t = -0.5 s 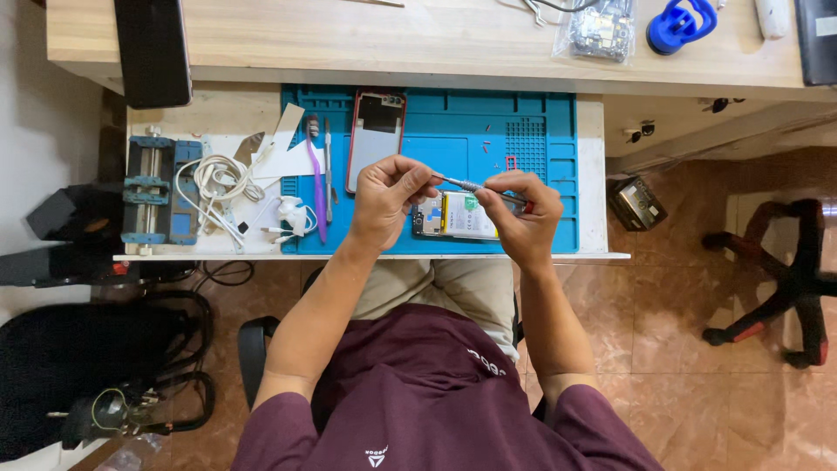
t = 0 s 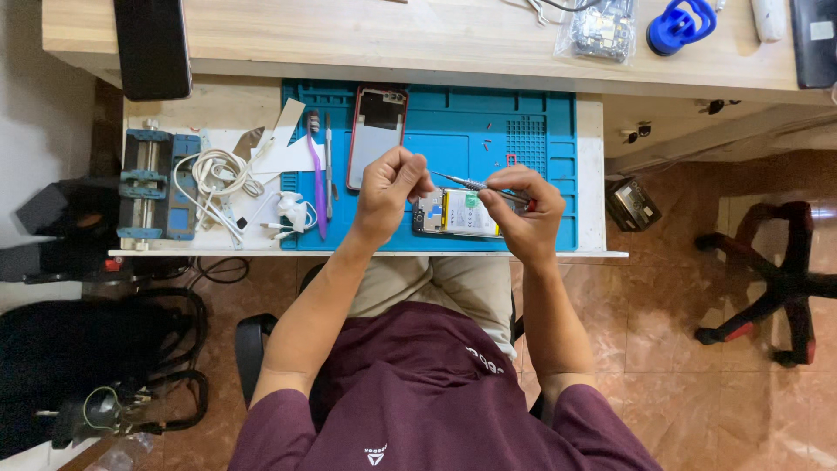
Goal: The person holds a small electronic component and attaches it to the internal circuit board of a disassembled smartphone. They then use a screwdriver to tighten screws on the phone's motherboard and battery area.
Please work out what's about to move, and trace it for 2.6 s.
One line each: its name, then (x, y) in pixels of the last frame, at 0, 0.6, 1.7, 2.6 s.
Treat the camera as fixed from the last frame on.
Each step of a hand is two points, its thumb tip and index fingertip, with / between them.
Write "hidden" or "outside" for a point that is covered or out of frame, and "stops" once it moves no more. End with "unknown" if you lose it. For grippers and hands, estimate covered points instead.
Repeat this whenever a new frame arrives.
silver precision screwdriver: (480, 188) (478, 186) (482, 189) (454, 186)
left hand: (420, 157)/(425, 178) (425, 163)/(427, 171) (438, 213)/(437, 186) (438, 211)/(436, 190)
right hand: (481, 188)/(489, 184) (475, 186)/(485, 181) (480, 188)/(480, 186) (450, 183)/(476, 187)

